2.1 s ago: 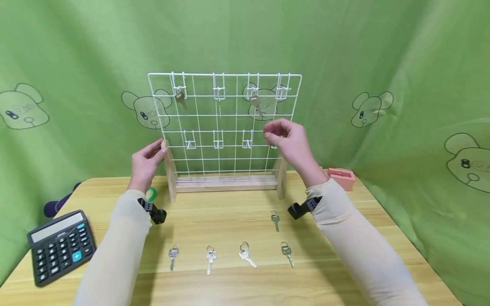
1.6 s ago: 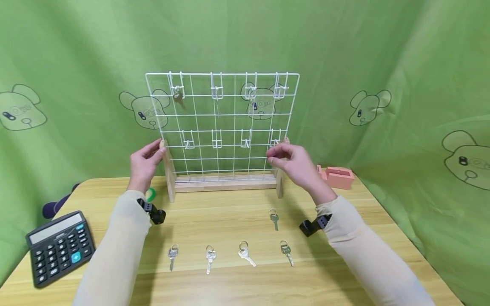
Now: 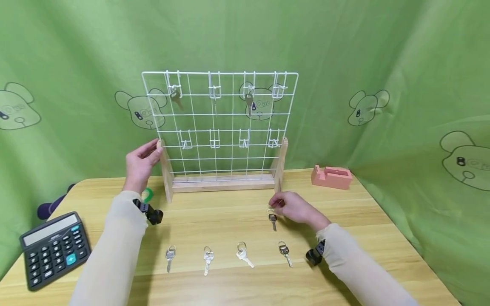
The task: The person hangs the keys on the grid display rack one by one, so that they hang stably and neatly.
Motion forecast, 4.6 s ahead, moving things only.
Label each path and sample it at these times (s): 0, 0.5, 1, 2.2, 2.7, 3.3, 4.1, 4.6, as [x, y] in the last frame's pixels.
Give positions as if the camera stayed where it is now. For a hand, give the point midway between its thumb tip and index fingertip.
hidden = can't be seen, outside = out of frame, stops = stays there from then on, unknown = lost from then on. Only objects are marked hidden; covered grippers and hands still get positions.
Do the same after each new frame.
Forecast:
dark metal key on ring: [273, 219] [273, 219] [274, 221] [273, 212] [273, 208] [275, 197] [270, 190] [273, 175]
right hand: [284, 207] [284, 209] [285, 210] [287, 204] [286, 200] [289, 190] [285, 181] [288, 165]

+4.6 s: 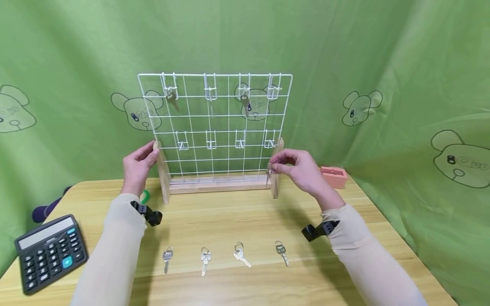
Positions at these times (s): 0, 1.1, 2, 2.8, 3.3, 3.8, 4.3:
dark metal key on ring: [269, 175] [277, 146] [278, 126] [281, 103] [277, 104] [273, 99] [273, 99]
right hand: [283, 165] [292, 140] [293, 116] [298, 92] [295, 93] [293, 116] [275, 151]

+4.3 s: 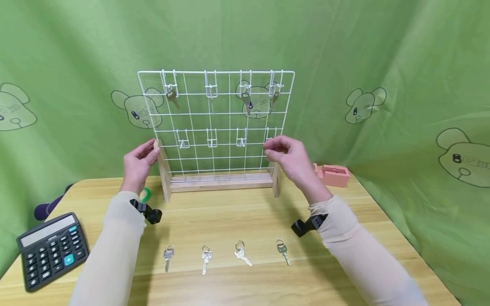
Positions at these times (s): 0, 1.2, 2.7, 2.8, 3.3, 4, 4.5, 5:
gray metal key on ring: [168, 257] [168, 257] [168, 257] [168, 257] [168, 257] [169, 257] [173, 249] [178, 234]
right hand: [277, 150] [232, 193] [189, 232] [189, 235] [183, 244] [185, 244] [189, 234] [190, 224]

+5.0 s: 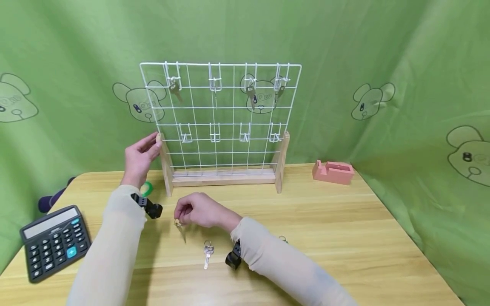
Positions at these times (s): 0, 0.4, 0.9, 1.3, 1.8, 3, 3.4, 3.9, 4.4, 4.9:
gray metal key on ring: [181, 229] [180, 216] [182, 202] [185, 185] [186, 173] [186, 150] [185, 149] stops
right hand: [192, 219] [193, 210] [195, 194] [198, 178] [199, 164] [200, 143] [198, 144] [201, 151] [212, 168] [217, 191]

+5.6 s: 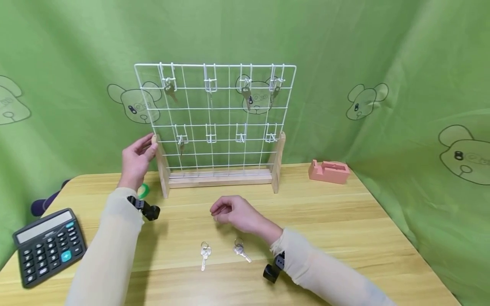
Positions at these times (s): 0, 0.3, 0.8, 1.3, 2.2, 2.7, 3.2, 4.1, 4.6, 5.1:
shiny silver key on ring: [205, 255] [205, 255] [205, 255] [204, 255] [207, 251] [208, 241] [210, 226] [214, 207] [215, 193] [216, 185]
right hand: [226, 215] [222, 227] [219, 239] [217, 242] [220, 238] [220, 229] [221, 217] [226, 197] [228, 184] [229, 175]

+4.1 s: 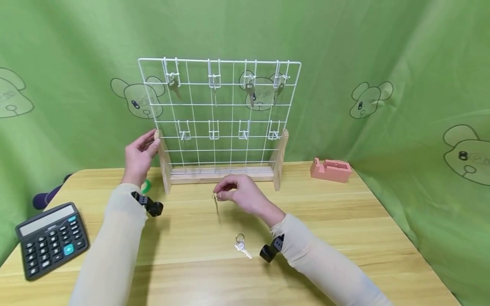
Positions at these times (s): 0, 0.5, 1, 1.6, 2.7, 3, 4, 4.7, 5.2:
shiny silver key on ring: [217, 204] [218, 190] [219, 182] [217, 173] [214, 150] [215, 147] stops
right hand: [229, 194] [231, 181] [232, 172] [230, 163] [226, 142] [228, 139] [229, 150] [238, 178] [254, 198]

